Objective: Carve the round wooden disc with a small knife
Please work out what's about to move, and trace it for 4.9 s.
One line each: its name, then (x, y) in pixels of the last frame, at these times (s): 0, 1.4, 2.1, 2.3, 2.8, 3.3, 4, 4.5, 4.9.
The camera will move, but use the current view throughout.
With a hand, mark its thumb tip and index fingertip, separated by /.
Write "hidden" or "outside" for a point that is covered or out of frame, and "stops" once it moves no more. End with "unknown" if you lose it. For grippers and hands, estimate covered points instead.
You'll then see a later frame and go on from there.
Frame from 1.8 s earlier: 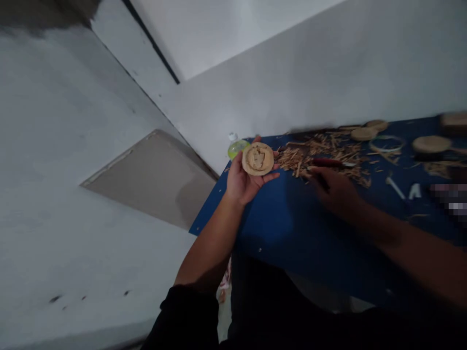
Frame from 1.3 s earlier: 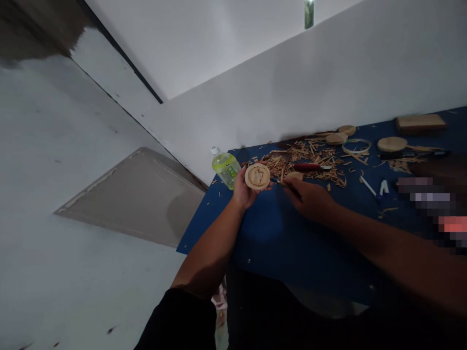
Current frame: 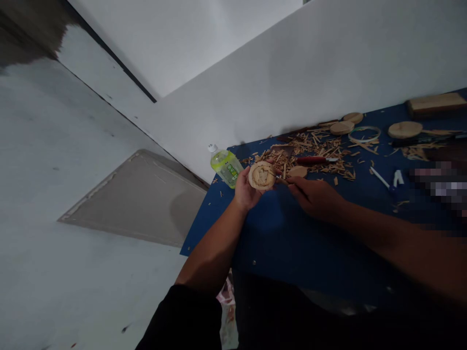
carved round wooden disc: (262, 176) (264, 181) (270, 181) (270, 179) (271, 181) (252, 172) stops
small dark-handled carving knife: (291, 186) (294, 182) (295, 181) (294, 182) (292, 183) (285, 185) (286, 185) (287, 186) (282, 188)
left hand: (251, 165)/(273, 163) (247, 165)/(277, 170) (285, 195)/(281, 167) (281, 194)/(280, 165) (280, 191)/(278, 167) (235, 159)/(263, 161) (243, 162)/(260, 162) unknown

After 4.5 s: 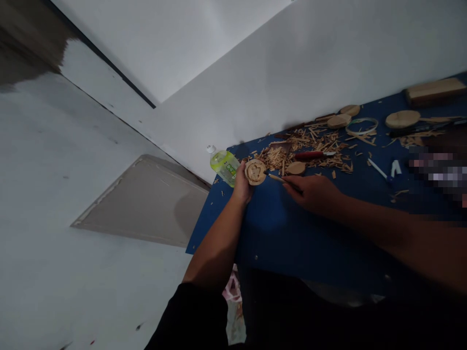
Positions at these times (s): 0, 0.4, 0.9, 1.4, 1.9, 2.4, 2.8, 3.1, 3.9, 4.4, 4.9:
small dark-handled carving knife: (286, 182) (281, 185) (280, 186) (281, 184) (281, 186) (280, 186) (279, 189) (278, 190) (276, 191) stops
right hand: (286, 186)/(282, 180) (285, 190)/(279, 183) (284, 191)/(278, 184) (285, 190)/(280, 181) (285, 190)/(279, 181) (283, 191)/(278, 182) (285, 196)/(282, 188) (285, 198)/(281, 189) (279, 198)/(280, 194) stops

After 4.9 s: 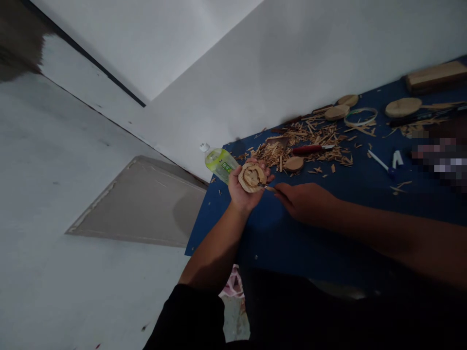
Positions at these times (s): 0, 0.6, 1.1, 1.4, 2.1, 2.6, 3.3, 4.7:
carved round wooden disc: (252, 177) (260, 182) (266, 187) (268, 188) (258, 183) (264, 188) (244, 179) (255, 182)
left hand: (240, 163)/(255, 163) (258, 171)/(266, 170) (269, 177)/(276, 176) (273, 179)/(279, 178) (255, 169)/(265, 169) (264, 175)/(266, 176) (234, 165)/(240, 167) (247, 165)/(256, 168)
right hand: (277, 197)/(279, 193) (280, 200)/(283, 204) (279, 196)/(283, 202) (279, 195)/(283, 200) (277, 195)/(283, 201) (277, 199)/(281, 207) (271, 197)/(273, 202) (285, 193)/(284, 194)

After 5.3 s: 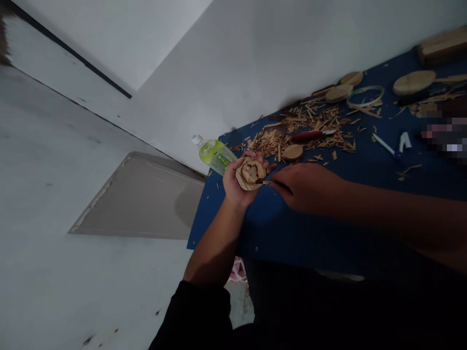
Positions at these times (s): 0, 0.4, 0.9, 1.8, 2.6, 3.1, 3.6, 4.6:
left hand: (243, 158)/(251, 158) (246, 157)/(254, 160) (248, 159)/(256, 160) (243, 159)/(250, 165) (244, 159)/(248, 166) (232, 157)/(238, 164) (233, 156)/(241, 163) (246, 161)/(251, 169)
right hand: (272, 185)/(276, 188) (274, 189)/(277, 193) (278, 191)/(281, 198) (272, 188)/(275, 196) (271, 188)/(276, 195) (266, 186)/(267, 190) (272, 187)/(271, 190) (273, 192)/(275, 197)

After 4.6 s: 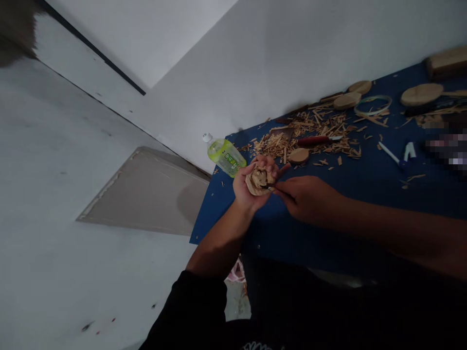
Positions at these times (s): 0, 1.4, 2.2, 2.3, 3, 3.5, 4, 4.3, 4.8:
left hand: (254, 161)/(258, 168) (245, 160)/(248, 168) (248, 160)/(252, 167) (249, 161)/(253, 167) (256, 162)/(256, 170) (244, 157)/(248, 167) (253, 160)/(254, 169) stops
right hand: (277, 192)/(279, 197) (283, 193)/(276, 189) (284, 196)/(278, 192) (287, 197)/(279, 194) (282, 194)/(279, 192) (280, 189)/(277, 189) (290, 199)/(281, 195) (288, 196)/(279, 193) (288, 190)/(279, 187)

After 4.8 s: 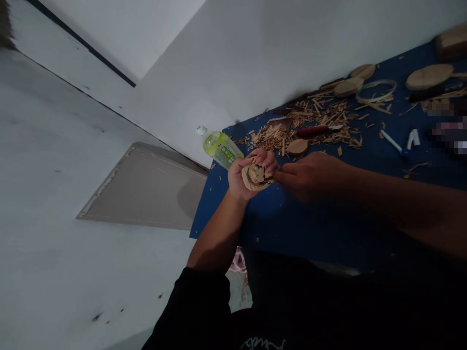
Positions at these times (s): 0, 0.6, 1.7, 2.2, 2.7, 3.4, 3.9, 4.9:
carved round wooden disc: (257, 176) (251, 172) (256, 179) (261, 183) (258, 188) (254, 178) (251, 174) (244, 168)
small dark-handled carving knife: (277, 174) (268, 178) (269, 180) (273, 179) (271, 178) (269, 177) (278, 170) (270, 175)
left hand: (252, 154)/(253, 163) (244, 153)/(246, 160) (257, 164)/(253, 165) (272, 176)/(270, 171) (270, 183)/(275, 176) (263, 162)/(258, 165) (277, 166)/(270, 165) (241, 151)/(240, 158)
right hand: (286, 182)/(278, 180) (279, 184)/(280, 185) (284, 193)/(278, 194) (287, 191)/(266, 187) unknown

